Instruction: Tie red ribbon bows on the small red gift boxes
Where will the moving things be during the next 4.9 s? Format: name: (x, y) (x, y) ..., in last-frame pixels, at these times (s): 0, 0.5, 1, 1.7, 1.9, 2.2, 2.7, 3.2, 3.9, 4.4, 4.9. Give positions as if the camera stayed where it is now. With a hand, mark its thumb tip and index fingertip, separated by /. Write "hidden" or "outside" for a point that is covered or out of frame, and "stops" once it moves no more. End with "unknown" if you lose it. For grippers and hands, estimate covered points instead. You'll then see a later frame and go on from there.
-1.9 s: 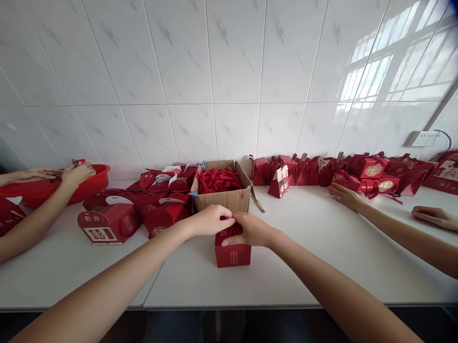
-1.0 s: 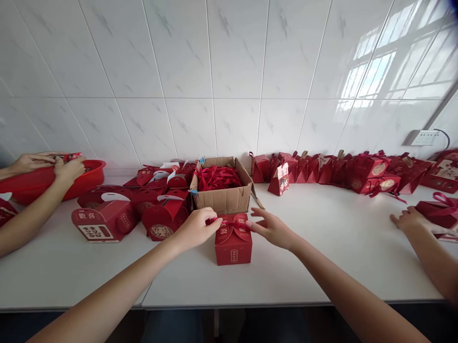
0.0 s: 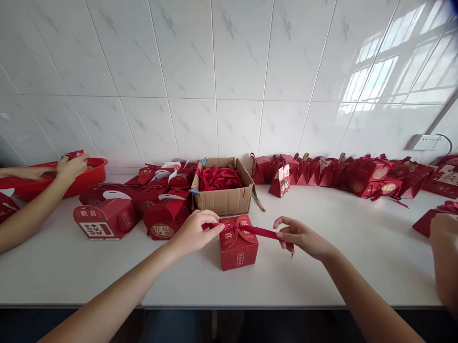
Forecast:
red satin ribbon: (242, 228) (237, 226) (238, 210) (231, 225) (234, 231) stops
left hand: (225, 225)/(219, 236) (208, 187)/(214, 196) (222, 160)/(239, 163) (226, 208)/(227, 200) (229, 226)/(222, 230) (236, 231)/(222, 241) (226, 228)/(218, 235) (228, 228)/(222, 234) (224, 230)/(215, 234) (230, 229)/(214, 232) (233, 231)/(220, 233)
right hand: (277, 233)/(276, 232) (281, 197)/(271, 189) (258, 161)/(260, 174) (240, 248)/(232, 213) (234, 252)/(228, 219) (233, 250)/(228, 220) (234, 250)/(230, 219) (232, 250)/(228, 222) (232, 251)/(229, 222) (246, 225)/(239, 220) (240, 236)/(245, 241)

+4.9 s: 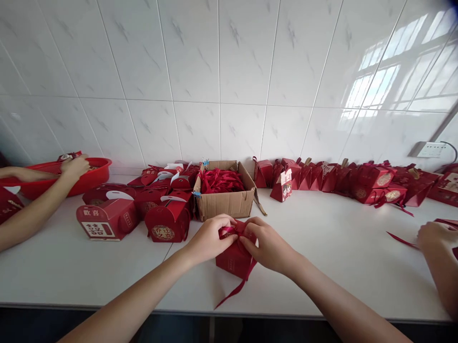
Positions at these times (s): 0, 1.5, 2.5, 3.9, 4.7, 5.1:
small red square gift box: (237, 253) (233, 251) (226, 261) (230, 258) (229, 254) (230, 248)
red satin ribbon: (239, 235) (232, 236) (226, 236) (235, 221) (235, 233) (231, 232)
left hand: (235, 235)/(222, 237) (215, 248)/(207, 255) (152, 210)/(149, 207) (237, 236)/(233, 232) (234, 242)/(230, 233) (208, 242)/(204, 247)
right hand: (241, 240)/(247, 247) (265, 248)/(269, 243) (272, 201)/(276, 210) (254, 163)/(256, 172) (273, 196)/(278, 202) (278, 201)/(283, 207)

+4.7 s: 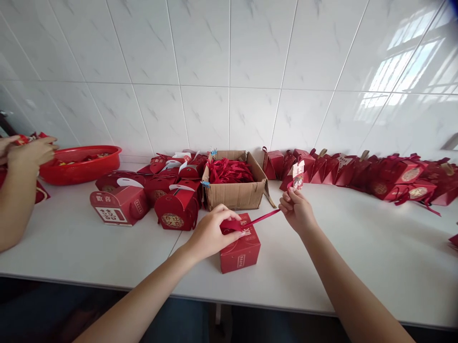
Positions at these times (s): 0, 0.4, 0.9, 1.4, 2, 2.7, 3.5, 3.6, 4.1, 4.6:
small red square gift box: (240, 246) (240, 239) (241, 239) (244, 242) (247, 244) (250, 246) (252, 246) (252, 246) (250, 242) (248, 242)
red satin ribbon: (245, 224) (240, 223) (243, 224) (250, 227) (255, 235) (259, 224) (266, 214) (265, 213) (257, 220) (252, 220)
left hand: (244, 233)/(240, 223) (217, 232)/(213, 236) (231, 227)/(221, 243) (234, 223)/(226, 212) (245, 240)/(249, 232) (247, 242)/(249, 235) (259, 213)/(257, 214) (255, 211)/(256, 213) (250, 207)/(249, 210) (247, 209)/(250, 207)
right hand: (287, 187)/(291, 194) (292, 192)/(296, 199) (277, 209)/(280, 213) (267, 220)/(271, 231) (269, 247)/(268, 232) (278, 215)/(272, 214) (269, 221)/(266, 205) (272, 220)/(266, 210) (258, 222)/(254, 224) (250, 224)/(249, 226)

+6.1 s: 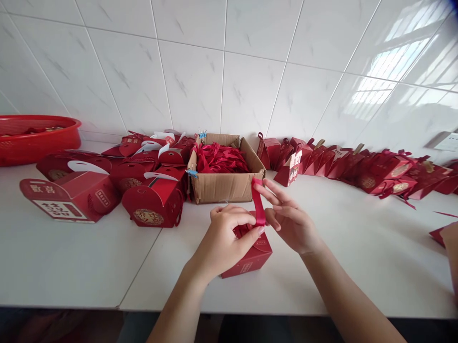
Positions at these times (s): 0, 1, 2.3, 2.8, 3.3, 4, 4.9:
small red square gift box: (246, 252) (246, 252) (245, 250) (244, 252) (241, 243) (244, 237) (247, 240)
red satin ribbon: (258, 215) (253, 216) (247, 219) (246, 221) (246, 220) (247, 214) (234, 217)
left hand: (264, 227)/(264, 233) (255, 220)/(255, 204) (246, 215)/(247, 211) (235, 217)/(219, 224) (230, 211)/(222, 224) (230, 215)/(226, 231) (219, 217)/(216, 216)
right hand: (273, 206)/(263, 183) (264, 217)/(257, 216) (250, 228)/(249, 230) (251, 233)/(246, 235) (250, 229)/(246, 231) (253, 220)/(249, 222) (248, 215)/(247, 223)

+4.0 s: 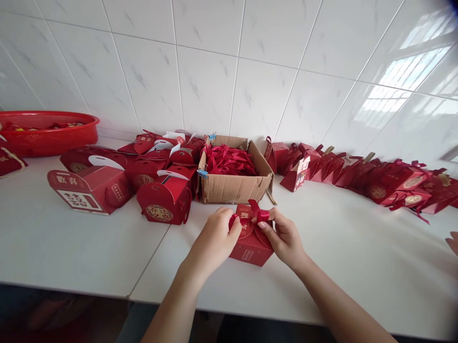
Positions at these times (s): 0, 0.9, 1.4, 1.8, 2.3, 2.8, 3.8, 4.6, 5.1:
red satin ribbon: (255, 215) (243, 218) (248, 220) (266, 210) (252, 210) (247, 214) (269, 207) (257, 212) (255, 210)
left hand: (238, 216)/(234, 230) (229, 217)/(225, 215) (234, 219)/(229, 224) (273, 206)/(287, 223) (246, 199)/(262, 195) (246, 222)/(230, 228) (327, 168)/(322, 188) (256, 221)/(253, 227) (256, 218)/(256, 220)
right hand: (260, 222)/(256, 224) (256, 217)/(254, 225) (256, 217)/(247, 220) (256, 220)/(246, 224) (256, 217)/(245, 218) (256, 216)/(246, 215) (256, 224)/(251, 230) (258, 217)/(255, 231) (258, 217)/(256, 220)

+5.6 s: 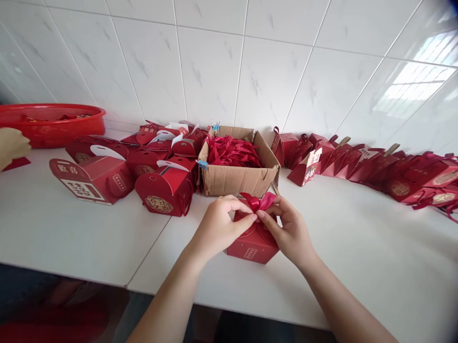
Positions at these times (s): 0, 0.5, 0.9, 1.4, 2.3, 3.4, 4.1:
left hand: (257, 215)/(256, 218) (259, 214)/(251, 214) (251, 202)/(252, 205) (261, 214)/(260, 208) (258, 214)/(260, 212) (260, 211)/(262, 209) (254, 210)/(258, 206)
right hand: (260, 212)/(260, 208) (261, 212)/(267, 216) (260, 214)/(263, 213) (262, 214)/(261, 208) (268, 221)/(262, 208) (259, 220)/(260, 210) (264, 213)/(264, 210)

